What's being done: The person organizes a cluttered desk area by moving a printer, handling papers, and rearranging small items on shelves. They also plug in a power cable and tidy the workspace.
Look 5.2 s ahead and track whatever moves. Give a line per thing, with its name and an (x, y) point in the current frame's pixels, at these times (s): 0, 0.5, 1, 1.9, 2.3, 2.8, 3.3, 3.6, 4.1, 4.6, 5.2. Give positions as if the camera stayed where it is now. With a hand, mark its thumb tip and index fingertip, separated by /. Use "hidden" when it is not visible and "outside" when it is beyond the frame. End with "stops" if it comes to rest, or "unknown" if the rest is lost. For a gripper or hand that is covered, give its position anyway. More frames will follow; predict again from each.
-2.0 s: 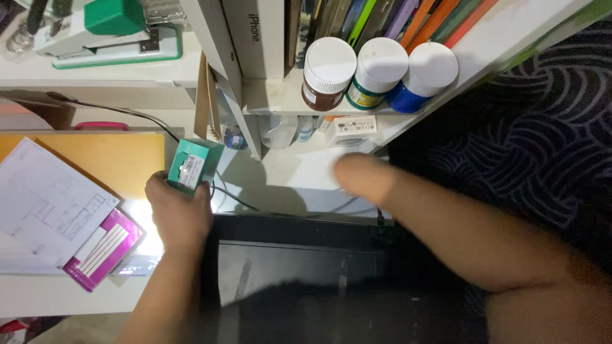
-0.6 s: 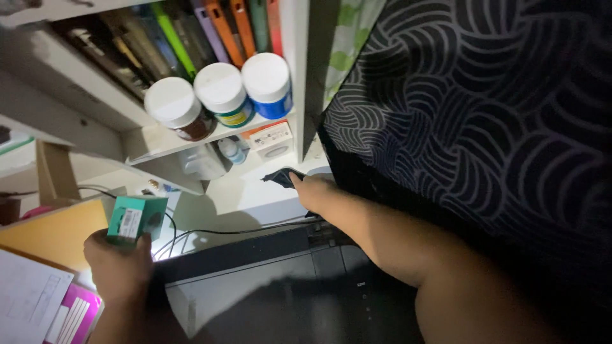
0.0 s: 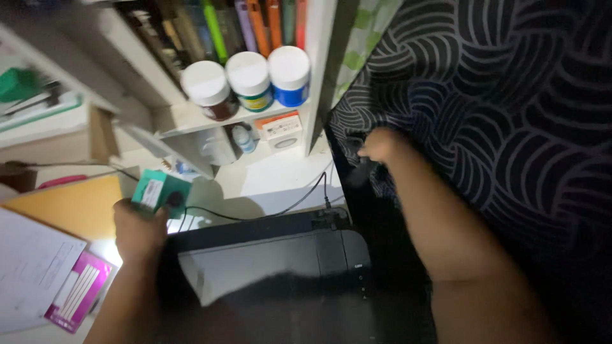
teal cardboard box: (162, 194) (189, 182) (174, 202) hidden hidden hidden (149, 208) stops
black cloth strip: (361, 167) (318, 157) (204, 200) stops
small black cloth scrap: hidden hidden hidden hidden outside outside outside outside (70, 298) (341, 168) (308, 166)
left hand: (167, 210)/(131, 203) (177, 213)/(146, 205) (42, 284)/(23, 264) outside outside outside outside outside (43, 299)/(43, 285) (221, 239)/(217, 227) (248, 231)/(246, 226)
right hand: (360, 157)/(373, 153) (288, 131)/(298, 135) (173, 193)/(176, 172) outside outside outside outside outside (68, 292)/(99, 279) (337, 138)/(337, 144) (316, 183)/(313, 170)

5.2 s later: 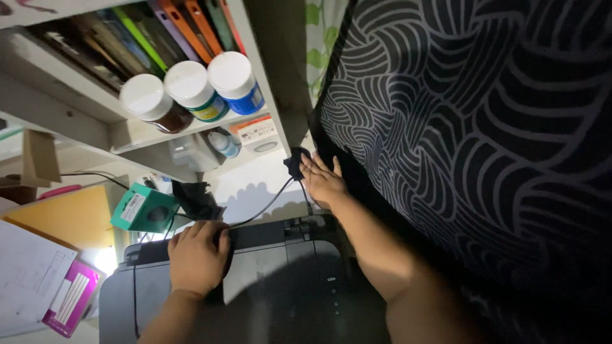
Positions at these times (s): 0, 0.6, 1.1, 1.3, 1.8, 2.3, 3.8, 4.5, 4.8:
small black cloth scrap: (296, 162) (298, 142) (293, 134) (295, 129) (301, 115) (335, 157) (307, 123) (360, 160) (338, 157)
right hand: (305, 181)/(303, 167) (306, 152)/(303, 142) (297, 147)/(297, 143) (300, 145)/(297, 135) (310, 130)/(311, 131) (332, 142)/(334, 132) (309, 145)/(307, 137) (342, 171)/(345, 169) (336, 154)/(341, 154)

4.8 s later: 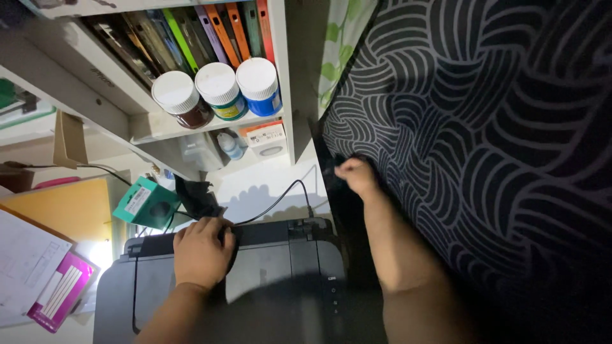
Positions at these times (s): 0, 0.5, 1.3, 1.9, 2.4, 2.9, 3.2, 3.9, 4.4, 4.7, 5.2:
black cloth strip: (198, 197) (198, 197) (198, 197) (198, 197) (198, 197) (198, 197) (198, 197) (198, 197) (204, 198) (211, 198) (95, 204)
small black cloth scrap: (337, 170) (331, 171) (334, 172) (336, 182) (318, 192) (312, 147) (322, 133) (223, 195) (231, 179) (267, 179) (350, 164)
left hand: (230, 232)/(228, 226) (229, 234)/(227, 228) (229, 236)/(228, 230) (229, 233)/(228, 227) (230, 233)/(230, 228) (230, 232)/(228, 227) (227, 232)/(226, 228) (220, 232)/(219, 231) (216, 218)/(211, 220) (204, 208)/(201, 209) (25, 215)/(21, 213)
right hand: (335, 167)/(339, 167) (329, 163)/(334, 163) (335, 159)/(337, 159) (327, 181)/(331, 180) (318, 187)/(317, 180) (302, 156)/(304, 147) (321, 145)/(324, 140) (220, 188)/(217, 188) (228, 196)/(226, 181) (273, 190)/(279, 174) (337, 176)/(341, 174)

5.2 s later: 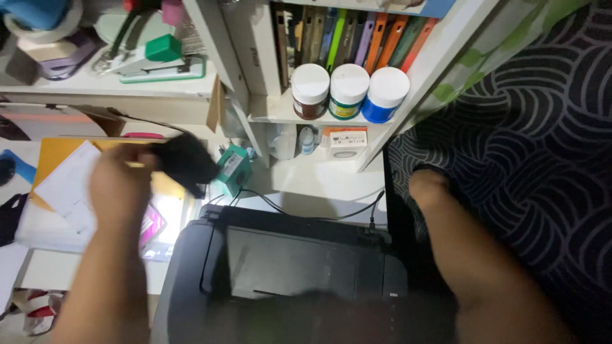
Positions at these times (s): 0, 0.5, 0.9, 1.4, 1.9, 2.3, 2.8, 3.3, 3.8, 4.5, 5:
black printer: (287, 287) (287, 287) (287, 287) (287, 287) (287, 287) (287, 287) (287, 287) (287, 287) (287, 287) (273, 296) (304, 294)
black cloth strip: (186, 161) (118, 183) stops
small black cloth scrap: (421, 182) (298, 178) (353, 182) (407, 173) (409, 155) (239, 192) outside outside outside hidden hidden
left hand: (147, 158)/(143, 156) (195, 215)/(176, 200) (222, 222)/(216, 213) (225, 227)/(217, 219) (218, 229)/(208, 219) (187, 224)/(182, 205) (43, 279)/(55, 270) outside (50, 258)/(56, 242) (176, 290)/(167, 253) (179, 287)/(192, 259)
right hand: (401, 189)/(405, 188) (293, 191)/(285, 187) (356, 192)/(359, 188) (419, 167)/(424, 162) (425, 140)/(430, 132) (268, 176)/(266, 169) (12, 293)/(11, 280) outside (12, 279)/(15, 258) (261, 290)/(259, 277) (399, 329)/(388, 332)

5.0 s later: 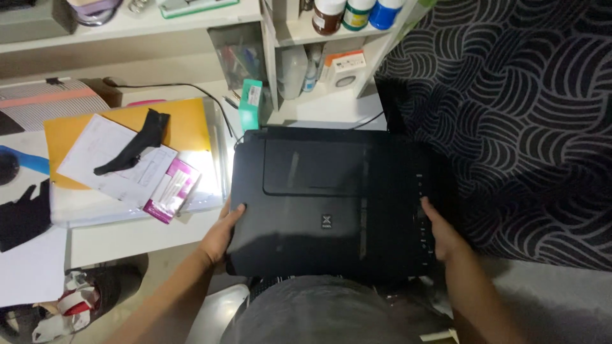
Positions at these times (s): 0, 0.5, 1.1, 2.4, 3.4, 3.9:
teal cardboard box: (251, 104) (251, 104) (251, 104) (251, 104) (250, 86) (276, 85)
black printer: (337, 205) (343, 199) (354, 177) (364, 159) (359, 155) (359, 155)
left hand: (242, 207)/(238, 193) (260, 211)/(242, 200) (284, 191)/(266, 178) (295, 181)/(273, 170) (264, 96)/(239, 76) (265, 99)/(260, 68)
right hand: (425, 196)/(412, 211) (424, 195)/(427, 190) (434, 153)/(436, 158) (441, 140)/(454, 136) (285, 135)/(278, 119) (345, 88)/(350, 81)

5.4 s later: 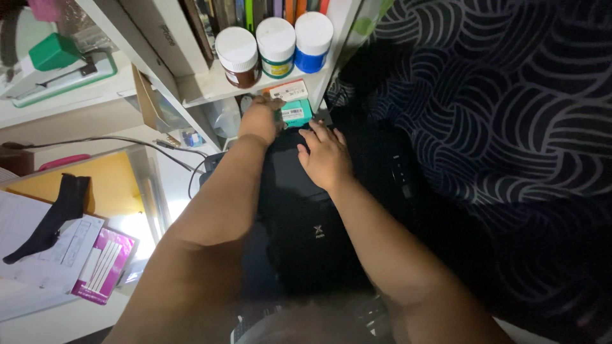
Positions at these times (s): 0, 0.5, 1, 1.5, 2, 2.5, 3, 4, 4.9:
black printer: (325, 215) (319, 211) (316, 212) (302, 211) (262, 208) stops
black power cable: (186, 164) (186, 164) (186, 164) (186, 164) (200, 167) (168, 144) (188, 170) (210, 155) (236, 140)
left hand: (279, 128)/(282, 101) (246, 160)/(243, 148) (226, 173)/(202, 173) (199, 170)/(201, 171) (203, 178)/(196, 163) (167, 148)/(171, 148) (204, 203)/(199, 195) (192, 159)/(192, 154) (207, 159)/(206, 158)
right hand: (300, 148)/(303, 130) (384, 158)/(412, 152) (383, 140)/(404, 148) (371, 137)/(394, 124) (232, 170)/(230, 152) (188, 177)/(182, 148) (200, 163)/(201, 153) (263, 131)/(262, 119) (273, 123)/(290, 123)

